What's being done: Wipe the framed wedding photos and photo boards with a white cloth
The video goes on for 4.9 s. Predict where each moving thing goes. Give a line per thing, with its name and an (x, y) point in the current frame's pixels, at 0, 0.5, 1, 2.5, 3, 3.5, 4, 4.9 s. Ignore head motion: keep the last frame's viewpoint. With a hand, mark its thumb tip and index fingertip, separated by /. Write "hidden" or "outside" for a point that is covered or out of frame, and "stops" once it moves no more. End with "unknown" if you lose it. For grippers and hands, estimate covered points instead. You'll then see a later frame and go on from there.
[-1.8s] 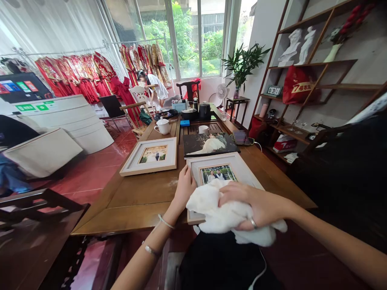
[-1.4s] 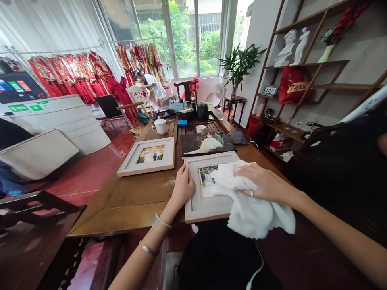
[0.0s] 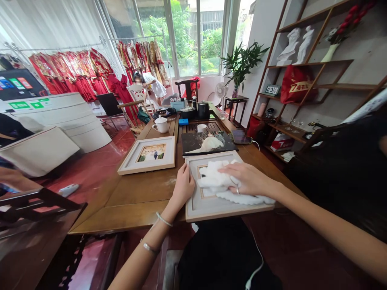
white cloth: (229, 182) (209, 170) (211, 172) (232, 165) (225, 197) (244, 171) stops
left hand: (190, 175)/(191, 164) (187, 173)/(191, 165) (187, 172)/(192, 174) (193, 172)/(196, 167) stops
right hand: (231, 188)/(218, 174) (201, 172)/(199, 156) (203, 177)/(194, 164) (223, 162)/(216, 151) (229, 206)/(207, 187) (238, 167)/(228, 155) (236, 164)/(226, 154) (236, 165)/(227, 155)

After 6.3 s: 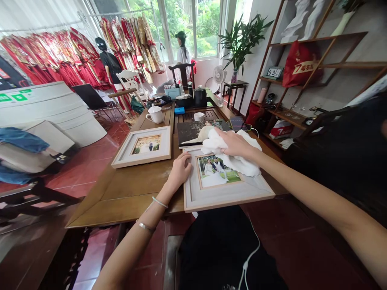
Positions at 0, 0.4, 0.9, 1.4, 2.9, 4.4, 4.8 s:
white cloth: (233, 151) (232, 185) (239, 163) (226, 160) (222, 172) (243, 164) (252, 173)
right hand: (221, 150)/(215, 129) (234, 196)/(208, 178) (229, 159)/(215, 146) (216, 161)/(200, 143) (211, 174)/(192, 164) (236, 163)/(218, 154) (245, 166)/(228, 154)

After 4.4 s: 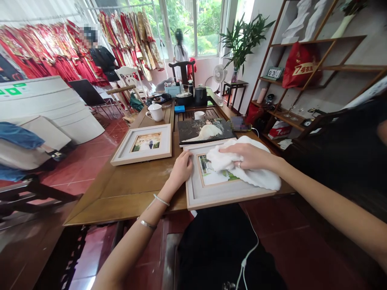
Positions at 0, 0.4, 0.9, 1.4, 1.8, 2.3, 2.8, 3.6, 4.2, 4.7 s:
white cloth: (243, 163) (252, 171) (239, 150) (248, 186) (246, 167) (233, 150) (239, 183) (230, 145) (233, 180) (235, 155)
right hand: (236, 162)/(219, 152) (245, 165)/(228, 153) (229, 147)/(218, 136) (255, 190)/(229, 181) (241, 161)/(225, 152) (224, 145)/(212, 135) (244, 189)/(219, 186) (221, 146)/(210, 135) (237, 188)/(218, 186) (223, 150)/(213, 140)

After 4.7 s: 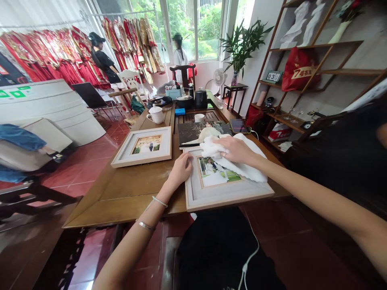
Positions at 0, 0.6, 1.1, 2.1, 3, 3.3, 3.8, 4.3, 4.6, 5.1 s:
white cloth: (234, 157) (218, 173) (233, 179) (226, 175) (235, 152) (244, 171) (252, 186) (235, 152) (233, 159) (246, 182)
left hand: (188, 163)/(194, 159) (185, 153)/(193, 157) (192, 162)/(194, 157) stops
right hand: (222, 153)/(212, 142) (209, 183)/(190, 172) (236, 188)/(215, 193) (228, 183)/(207, 181) (229, 146)/(222, 139) (239, 172)/(228, 169) (244, 193)/(231, 178) (228, 145)/(222, 139) (222, 159)/(216, 156) (243, 182)/(233, 180)

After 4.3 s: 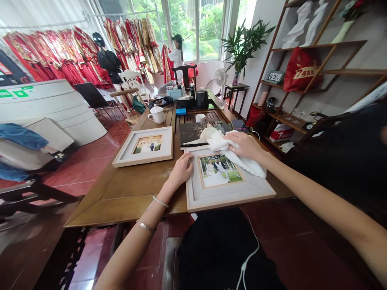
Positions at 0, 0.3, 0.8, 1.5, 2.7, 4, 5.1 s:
white cloth: (237, 152) (235, 160) (248, 183) (221, 161) (241, 158) (244, 165) (236, 148)
left hand: (191, 163)/(195, 158) (191, 162)/(196, 158) (192, 162)/(195, 158) (198, 165)/(193, 155) (192, 162)/(195, 156) stops
right hand: (230, 146)/(224, 140) (224, 160)/(218, 157) (245, 183)/(234, 181) (205, 160)/(199, 159) (231, 158)/(224, 146) (232, 153)/(225, 147) (241, 152)/(238, 132)

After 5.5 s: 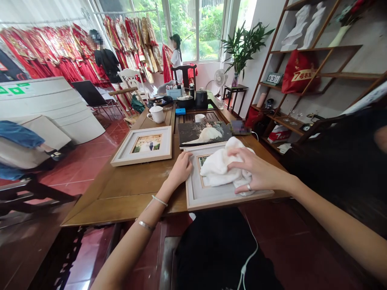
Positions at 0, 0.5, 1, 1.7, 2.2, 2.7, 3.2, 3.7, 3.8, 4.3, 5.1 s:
white cloth: (227, 165) (221, 147) (223, 185) (225, 153) (231, 190) (243, 161) (217, 168) (225, 158) (220, 156) (216, 166) (228, 183)
right hand: (235, 190)/(227, 174) (218, 152)/(209, 137) (231, 192)/(208, 180) (217, 153)/(211, 140) (234, 193)/(211, 188) (234, 156)/(226, 146) (213, 175)/(198, 162) (216, 158)/(208, 144) (211, 156)/(204, 142) (209, 169)/(194, 158) (241, 196)/(214, 197)

